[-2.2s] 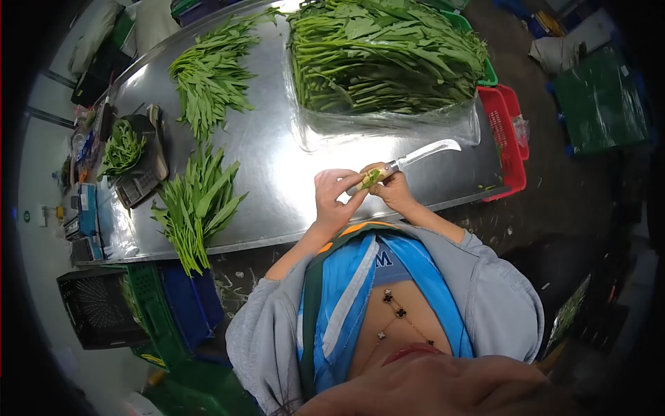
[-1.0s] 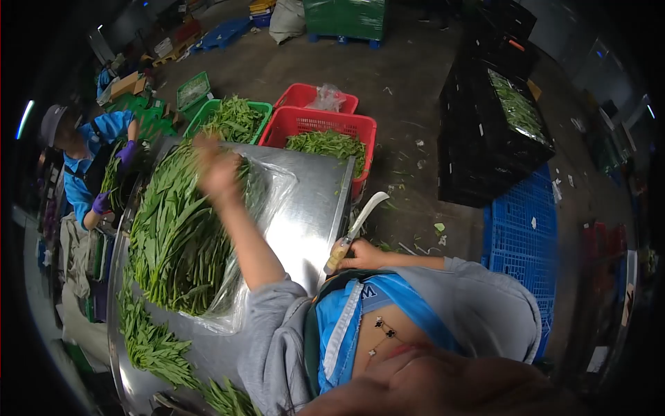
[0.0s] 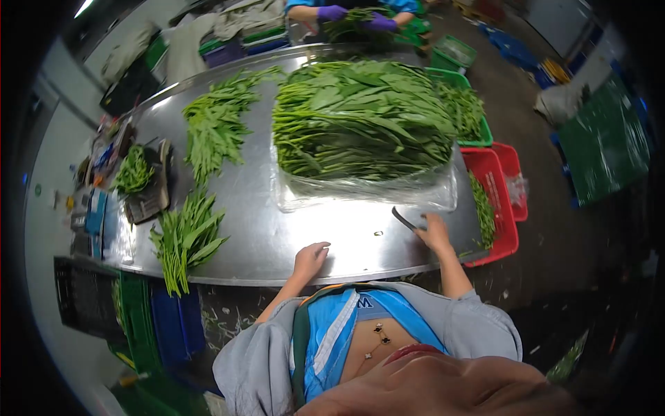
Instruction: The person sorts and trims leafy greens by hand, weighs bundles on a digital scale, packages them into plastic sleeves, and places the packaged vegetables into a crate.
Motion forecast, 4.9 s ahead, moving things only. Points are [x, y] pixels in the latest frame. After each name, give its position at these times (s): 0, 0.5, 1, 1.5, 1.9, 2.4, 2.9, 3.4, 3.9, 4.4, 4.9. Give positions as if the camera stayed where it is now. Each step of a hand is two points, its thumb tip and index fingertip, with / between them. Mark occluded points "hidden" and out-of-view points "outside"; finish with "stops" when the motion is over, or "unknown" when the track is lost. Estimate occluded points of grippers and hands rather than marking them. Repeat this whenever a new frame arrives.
curved knife with wooden handle: [414, 227] [400, 223] [400, 223] [400, 223] [400, 223] [400, 223] [400, 223] [400, 223] [384, 228] [333, 219] [348, 210]
large bunch of leafy greens: hidden [327, 105] [301, 104] [298, 103] [312, 92] [392, 59] [325, 176] [293, 235] [314, 232] [276, 246] [310, 246]
left hand: [328, 252]/[328, 247] [297, 252]/[298, 247] [299, 236]/[301, 231] [282, 114]/[286, 102] [313, 116]/[304, 89] [313, 107]/[307, 93] [331, 232]/[313, 149] [296, 230]/[297, 208] [326, 222]/[329, 208] [293, 234]/[287, 220] [327, 239]/[328, 222]
right hand: [415, 228]/[422, 214] [312, 138]/[297, 104] [309, 124]/[297, 98] [312, 123]/[298, 92] [313, 109]/[303, 84] [420, 49]/[424, 23] [332, 202]/[328, 164] [377, 230]/[382, 202] [373, 231]/[378, 230] [335, 230]/[343, 223] [330, 227]/[336, 221]

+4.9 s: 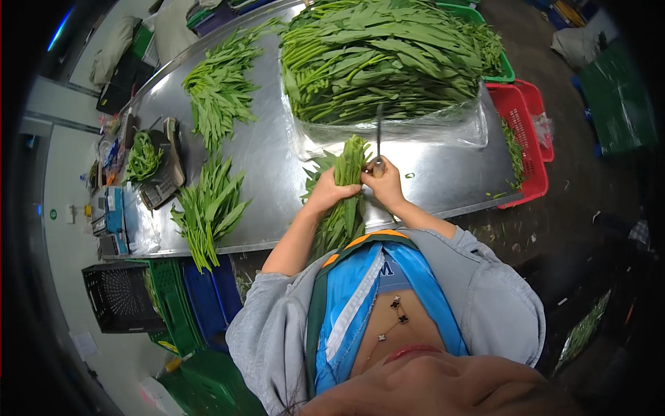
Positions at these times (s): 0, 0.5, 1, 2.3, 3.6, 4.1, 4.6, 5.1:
curved knife with wooden handle: [378, 154] [406, 175] [489, 171] [440, 162] stops
large bunch of leafy greens: [341, 198] [363, 190] [392, 183] [378, 190] [370, 211] [363, 221] [361, 225] [373, 223]
left hand: [359, 188]/[357, 170] [388, 181]/[387, 163] [418, 179]/[418, 156] [369, 224]/[364, 189] [354, 234]/[363, 212] [343, 220]/[370, 211] [347, 217]/[369, 207] [359, 247]/[373, 210]
right hand: [360, 174]/[366, 167] [421, 188]/[426, 175] [483, 172]/[482, 171] [385, 211]/[378, 184] [443, 164]/[440, 155] [380, 210]/[372, 189] [380, 193]/[379, 185] [410, 173]/[407, 156]

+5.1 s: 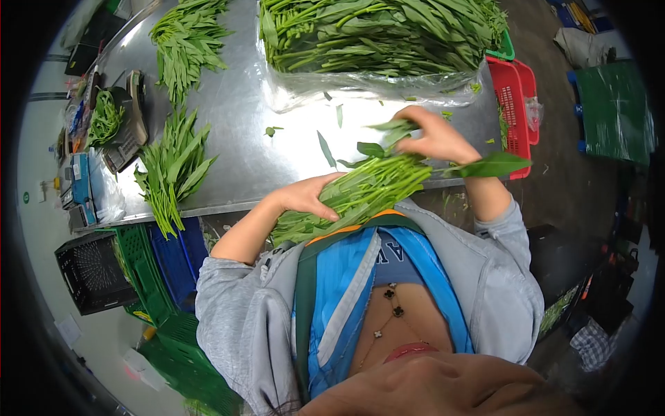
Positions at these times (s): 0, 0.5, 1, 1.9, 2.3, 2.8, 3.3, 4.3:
large bunch of leafy greens: [353, 194] [345, 189] [345, 187] [346, 193] [343, 202] [339, 200] [336, 201] [341, 183]
left hand: [337, 222]/[354, 178] [325, 218]/[339, 174] [319, 214]/[334, 172] [327, 219]/[347, 176] unknown
right hand: [402, 142]/[401, 121] [429, 117]/[429, 101] [393, 171]/[382, 159] [386, 164]/[382, 158] [383, 177]/[383, 167] [379, 172]/[382, 167] [377, 176]/[377, 165] [380, 182]/[380, 171]

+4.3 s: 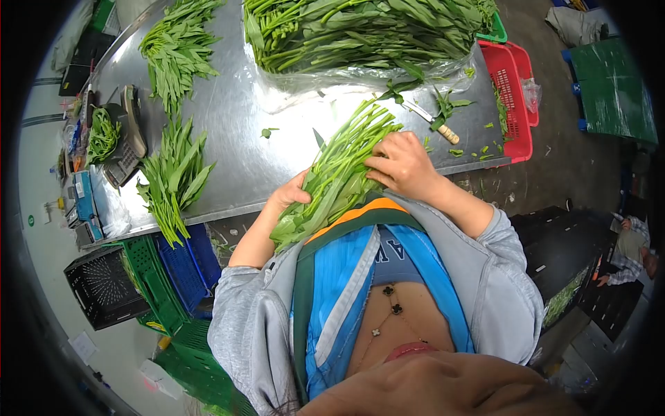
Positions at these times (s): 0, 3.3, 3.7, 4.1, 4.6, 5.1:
large bunch of leafy greens: [338, 179] [340, 175] [345, 176] [351, 177] [327, 119] [321, 136]
right hand: [377, 175]/[375, 163] [363, 183]/[353, 174] [428, 128]/[433, 97] [408, 220]/[384, 195] [349, 181]/[347, 160] [349, 179]/[344, 172]

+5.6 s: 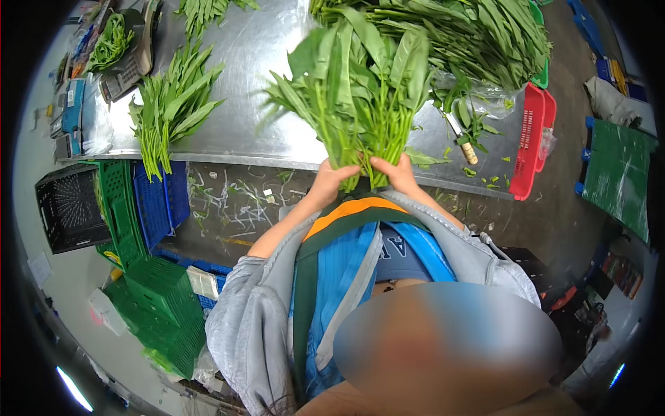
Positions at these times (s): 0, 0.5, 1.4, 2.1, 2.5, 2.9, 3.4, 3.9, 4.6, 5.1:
large bunch of leafy greens: [359, 109] [359, 109] [326, 103] [323, 105] [319, 106] [317, 102] [318, 99] [323, 98] [321, 81] [339, 121]
left hand: [356, 167]/[359, 154] [324, 150]/[321, 140] [347, 150]/[353, 144] [355, 156]/[356, 144] [356, 160]/[353, 150] [355, 159]/[352, 148] [357, 158]/[352, 146] [341, 160]/[338, 146] [329, 136]/[326, 122] [280, 108]/[278, 100]
right hand: [371, 160]/[370, 149] [410, 157]/[408, 155] [344, 166]/[359, 127] [370, 122]/[380, 105] [323, 99]/[323, 90] [341, 67]/[343, 63] [322, 89]/[324, 83] [421, 42]/[413, 49] [436, 68]/[441, 60] [485, 111]/[486, 114]

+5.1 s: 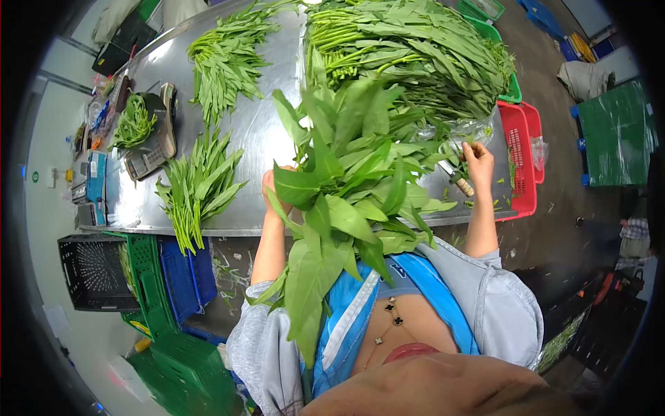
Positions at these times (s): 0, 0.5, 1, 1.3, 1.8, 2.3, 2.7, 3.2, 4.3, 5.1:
large bunch of leafy greens: [348, 187] [342, 187] [309, 179] [224, 142] [235, 174] [247, 172] stops
small bunch of leafy greens: [197, 187] [197, 187] [197, 187] [197, 187] [197, 187] [197, 187] [197, 187] [197, 187] [173, 186] [168, 63]
left hand: [299, 182]/[296, 176] [300, 188]/[295, 182] [272, 196]/[266, 187] [227, 215]/[226, 201] [229, 227]/[232, 214] [151, 317]/[136, 306] [116, 364]/[100, 359] [162, 231]/[162, 227] [152, 210]/[162, 207] [117, 155]/[118, 151]
right hand: [463, 145]/[464, 147] [442, 152]/[450, 155] [419, 153]/[422, 143] [394, 157]/[399, 147] [368, 173]/[370, 161] [287, 205]/[295, 201] [280, 157]/[287, 149] [187, 245]/[193, 230] [142, 224]/[147, 218] [129, 129]/[131, 124]

